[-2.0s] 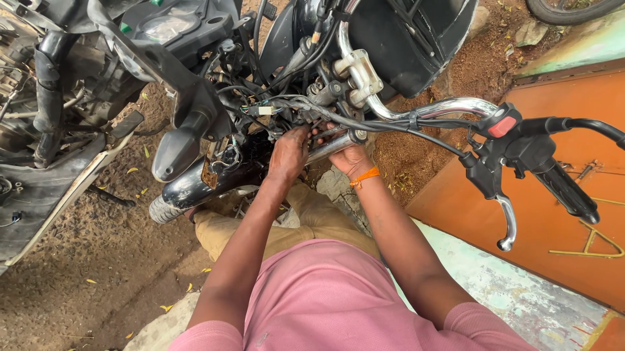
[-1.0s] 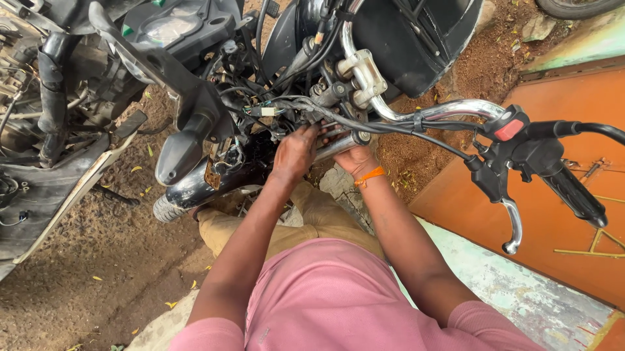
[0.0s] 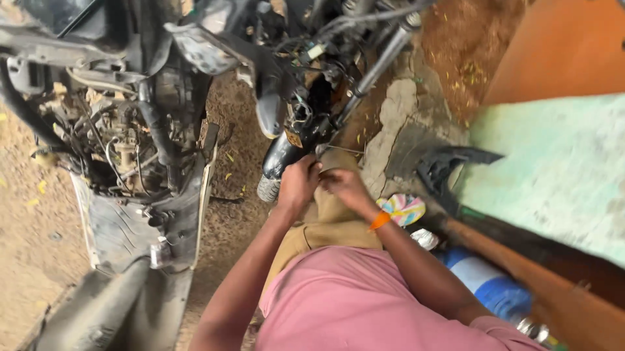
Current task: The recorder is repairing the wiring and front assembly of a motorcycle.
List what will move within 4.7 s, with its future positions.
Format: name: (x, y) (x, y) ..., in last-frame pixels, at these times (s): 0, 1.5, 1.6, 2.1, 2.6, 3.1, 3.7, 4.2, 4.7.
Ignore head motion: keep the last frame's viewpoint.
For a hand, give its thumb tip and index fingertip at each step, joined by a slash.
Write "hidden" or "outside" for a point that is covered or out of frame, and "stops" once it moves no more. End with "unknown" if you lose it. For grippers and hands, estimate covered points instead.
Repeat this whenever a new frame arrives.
metal Allen key: (321, 175) (352, 103) (351, 96) (343, 88) (341, 91) (341, 91) (346, 90) (336, 91) (333, 79)
left hand: (319, 164)/(316, 161) (342, 78)/(346, 78) (339, 74)/(343, 73) (325, 75)/(324, 77) (320, 79)/(325, 78) (321, 76)/(333, 73) (325, 75)/(332, 73) (326, 73)/(342, 71) (328, 75)/(347, 72)
right hand: (326, 181)/(321, 179) (364, 116)/(368, 111) (363, 105)/(368, 99) (357, 97)/(360, 89) (356, 101)/(358, 93) (352, 104)/(356, 98) (357, 101)/(361, 95) (335, 103)/(344, 96) (308, 90)/(314, 81)

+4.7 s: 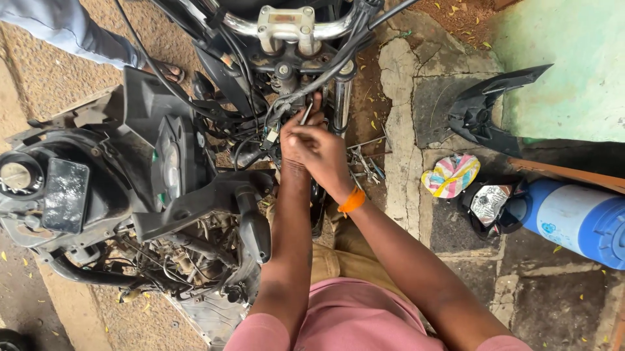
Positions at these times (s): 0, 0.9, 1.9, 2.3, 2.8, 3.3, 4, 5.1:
metal Allen key: (307, 114) (360, 111) (367, 94) (355, 72) (349, 79) (345, 69) (349, 77) (340, 80)
left hand: (302, 111)/(318, 97) (347, 139)/(344, 130) (346, 39)/outside (370, 44)/outside (356, 32)/outside (344, 35)/outside (357, 46)/outside (365, 46)/outside
right hand: (288, 141)/(290, 128) (358, 119)/(351, 113) (357, 93)/(352, 93) (361, 78)/(360, 69) (355, 109)/(352, 77) (347, 89)/(344, 69) (358, 74)/(338, 59) (343, 86)/(335, 64)

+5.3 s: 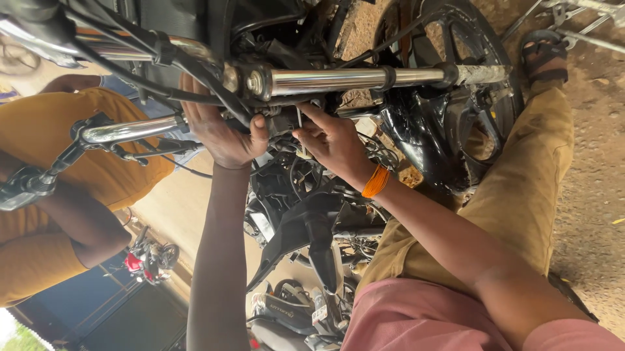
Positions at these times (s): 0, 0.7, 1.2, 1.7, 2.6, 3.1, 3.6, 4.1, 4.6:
metal Allen key: (300, 124) (329, 152) (341, 175) hidden hidden hidden hidden hidden hidden
left hand: (260, 118)/(197, 66) (336, 273)/(307, 228) (309, 172)/(309, 159) (307, 174)/(312, 166) (332, 159)/(328, 154) (342, 151)/(340, 147) (347, 163)/(348, 157) (335, 173)/(330, 164) (350, 157)/(351, 165)
right hand: (296, 134)/(296, 103) (353, 147)/(354, 146) (344, 172)/(338, 166) (348, 171)/(342, 163) (365, 159)/(356, 159) (353, 155)/(345, 152) (356, 154)/(352, 156) (354, 164)/(347, 156) (346, 164)/(348, 156)

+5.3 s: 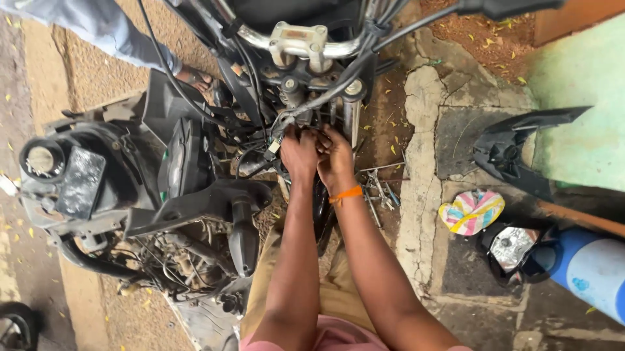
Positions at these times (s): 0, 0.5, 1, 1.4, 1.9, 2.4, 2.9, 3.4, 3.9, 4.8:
left hand: (309, 132)/(304, 135) (317, 137)/(313, 130) (308, 134)/(308, 138) (302, 137)/(305, 139) (316, 128)/(313, 132) (320, 129)/(318, 129) (321, 127)/(316, 126) (337, 123)/(314, 131) (338, 117)/(318, 142) (336, 119)/(321, 137)

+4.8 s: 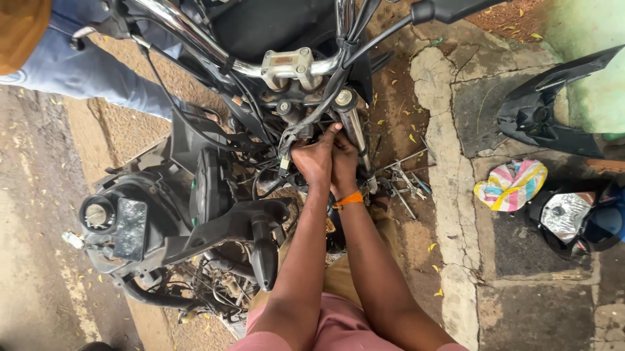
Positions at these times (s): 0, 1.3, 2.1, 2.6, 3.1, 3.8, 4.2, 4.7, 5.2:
left hand: (337, 125)/(326, 145) (335, 125)/(323, 141) (345, 118)/(324, 138) (346, 115)/(329, 133) (349, 108)/(334, 133) (340, 109)/(330, 127) (342, 110)/(331, 132) (336, 108)/(328, 132) (340, 109)/(329, 139)
right hand: (327, 140)/(323, 135) (334, 132)/(325, 138) (332, 129)/(332, 118) (334, 123)/(334, 116) (335, 124)/(332, 121) (335, 131)/(329, 132) (331, 127)/(328, 118) (330, 119)/(330, 128) (331, 123)/(332, 113)

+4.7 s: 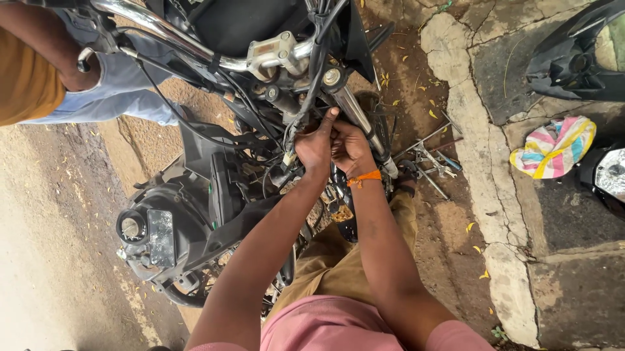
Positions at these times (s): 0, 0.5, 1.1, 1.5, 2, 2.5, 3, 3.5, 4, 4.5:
left hand: (334, 110)/(331, 134) (339, 110)/(334, 141) (333, 109)/(329, 132) (331, 111)/(328, 133) (330, 111)/(324, 133) (332, 106)/(323, 127) (332, 106)/(324, 116) (333, 108)/(320, 129) (335, 108)/(321, 136) (334, 110)/(325, 141)
right hand: (334, 121)/(336, 130) (334, 125)/(334, 115) (350, 124)/(340, 124) (340, 122)/(331, 128) (333, 127)/(322, 111) (323, 129)/(321, 120) (325, 115)/(325, 116) (334, 116)/(325, 117) (335, 122)/(335, 114) (331, 123)/(333, 115)

